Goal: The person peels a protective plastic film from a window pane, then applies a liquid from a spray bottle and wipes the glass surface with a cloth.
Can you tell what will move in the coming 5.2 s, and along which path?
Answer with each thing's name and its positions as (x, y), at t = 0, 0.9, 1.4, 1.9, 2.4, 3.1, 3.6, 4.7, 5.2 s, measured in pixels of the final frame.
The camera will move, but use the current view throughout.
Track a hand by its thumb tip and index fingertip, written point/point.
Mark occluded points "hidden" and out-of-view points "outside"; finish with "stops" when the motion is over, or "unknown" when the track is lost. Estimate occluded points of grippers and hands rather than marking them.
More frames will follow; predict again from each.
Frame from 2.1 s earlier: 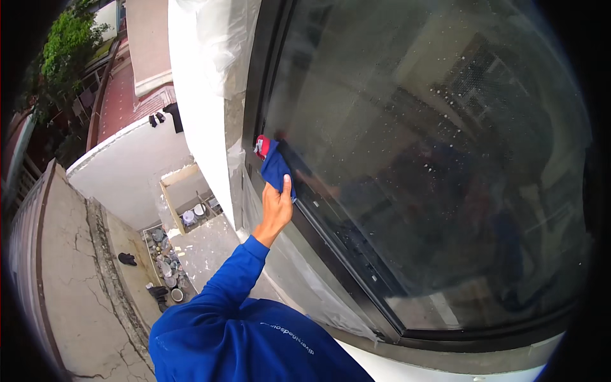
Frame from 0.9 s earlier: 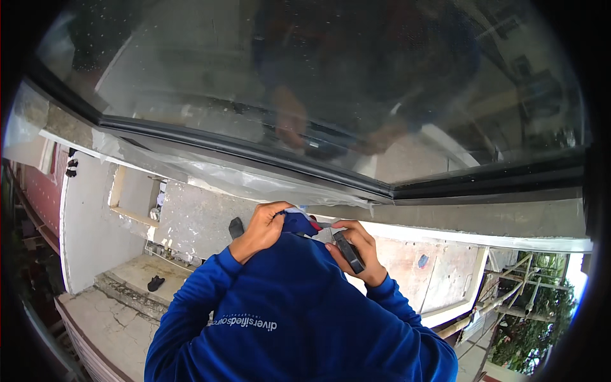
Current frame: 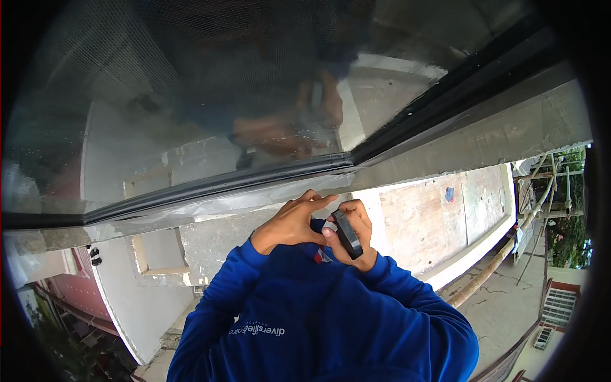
white spray bottle with black trigger: (341, 232) (191, 259) (181, 255) (174, 260) (169, 269) (177, 266) (180, 268) (158, 275) hidden
blue cloth with red patch: (318, 229) (211, 277) (197, 273) (189, 279) (185, 287) (191, 286) (191, 287) (172, 290) hidden
translucent plastic film: (220, 207) (241, 199) (233, 197) (237, 199) (247, 203) (243, 207) (238, 203) (235, 210) (235, 210)
left hand: (325, 239)/(336, 196) (205, 262)/(189, 246) (195, 260)/(181, 242) (187, 264)/(176, 248) (184, 273)/(171, 259) (192, 271)/(180, 256) (194, 274)/(182, 258) (172, 279)/(160, 264) unknown
right hand: (323, 229)/(332, 216) (351, 174)/(350, 179) (355, 172)/(354, 173) (357, 182)/(353, 185) (332, 218)/(328, 218) (338, 189)/(340, 190) (335, 194)/(331, 201) (458, 268)/(462, 273) (446, 294)/(458, 308)

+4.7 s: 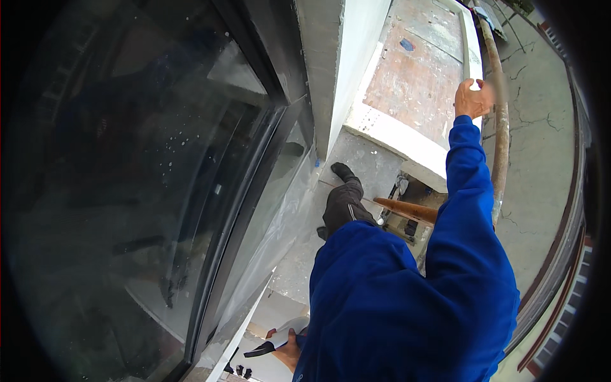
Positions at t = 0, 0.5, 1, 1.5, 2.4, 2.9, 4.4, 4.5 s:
white spray bottle with black trigger: (281, 339) hidden hidden hidden hidden hidden (281, 307) (284, 304)
blue cloth with red patch: (302, 338) hidden hidden hidden hidden hidden (302, 312) (304, 308)
right hand: (470, 80)/(478, 81) (488, 111)/(508, 111) (498, 116)/(506, 112) (494, 115)/(507, 114) (448, 259)/(457, 249) (438, 245)/(437, 244) (410, 215)/(419, 206) (410, 216)/(419, 207)

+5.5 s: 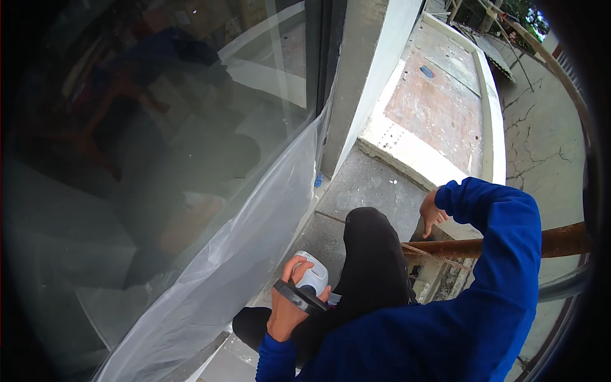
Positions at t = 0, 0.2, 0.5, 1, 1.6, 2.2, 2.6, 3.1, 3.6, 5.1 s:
white spray bottle with black trigger: (310, 281) (319, 273) (337, 259) (331, 254) (337, 258) (336, 258) (337, 257) (340, 260) (341, 259) (345, 260)
translucent plastic film: (229, 267) (229, 267) (233, 261) (227, 273) (223, 276) (221, 280) stops
left hand: (326, 289)/(311, 267) (334, 284)/(321, 260) (350, 268)/(341, 245) (341, 261)/(332, 239) (347, 266)/(339, 245) (345, 266)/(338, 244) (343, 267)/(339, 244) (345, 272)/(341, 248) (347, 273)/(343, 248) (351, 272)/(349, 251)
right hand: (418, 235)/(433, 221) (337, 137)/(350, 146) (334, 93)/(335, 98) (330, 90)/(332, 91) (335, 90)/(337, 96) (338, 88)/(340, 91) (333, 87)/(337, 89) (336, 83)/(339, 90) (339, 75)/(342, 80) (339, 67)/(340, 72)

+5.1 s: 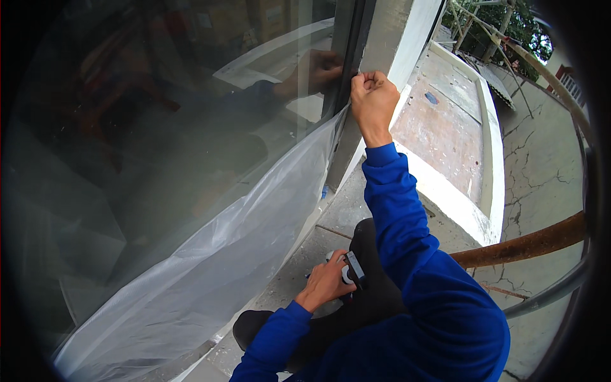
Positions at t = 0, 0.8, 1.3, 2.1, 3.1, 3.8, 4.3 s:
right hand: (359, 75)/(360, 80) (360, 73)/(364, 75) (376, 87)/(367, 78) (372, 86)/(365, 77) (359, 84)/(359, 91) (363, 103)/(353, 114) (358, 98)/(355, 108)

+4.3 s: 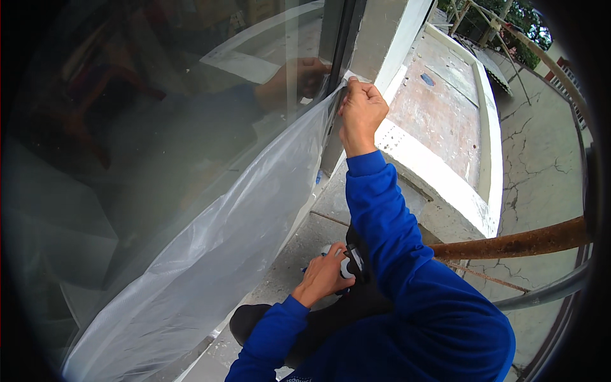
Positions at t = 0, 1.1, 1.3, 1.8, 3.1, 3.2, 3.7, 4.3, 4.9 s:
translucent plastic film: (221, 250) (221, 268) (222, 265) (221, 265) (218, 263) (219, 261) (216, 263) (213, 266) (211, 276)
right hand: (353, 77)/(350, 88) (331, 124)/(322, 130) (333, 125)/(328, 129) (333, 127)/(334, 128) (334, 116)/(326, 121) (336, 116)/(333, 121) (365, 137)/(364, 154) (329, 145)/(334, 147) (330, 138)/(329, 144)

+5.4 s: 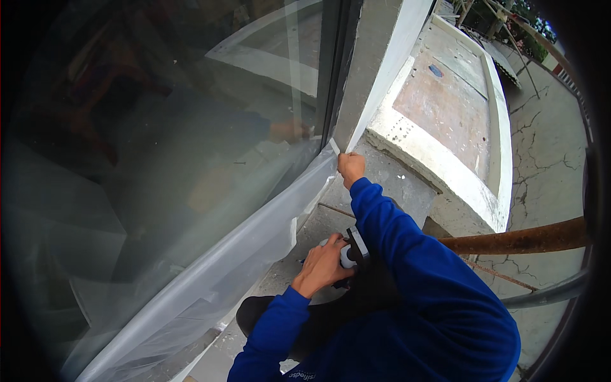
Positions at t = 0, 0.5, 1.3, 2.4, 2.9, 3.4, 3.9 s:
white spray bottle with black trigger: (348, 254) (350, 255) (349, 254) (345, 256) (346, 256) (338, 251) (334, 250)
translucent plastic film: (221, 273) (220, 283) (217, 286) (217, 287) (219, 286) (220, 283) (226, 289)
left hand: (350, 271)/(350, 244) (352, 270)/(351, 245) (352, 270)/(348, 250) (351, 272)/(346, 248) (349, 271)/(346, 246) (343, 266)/(340, 244) (340, 266)/(334, 245)
right hand: (341, 155)/(341, 159) (334, 163)/(333, 165) (327, 156)/(331, 159) (328, 149)/(330, 150) (328, 147)/(329, 149) (331, 147)/(328, 153) (333, 182)/(335, 185)

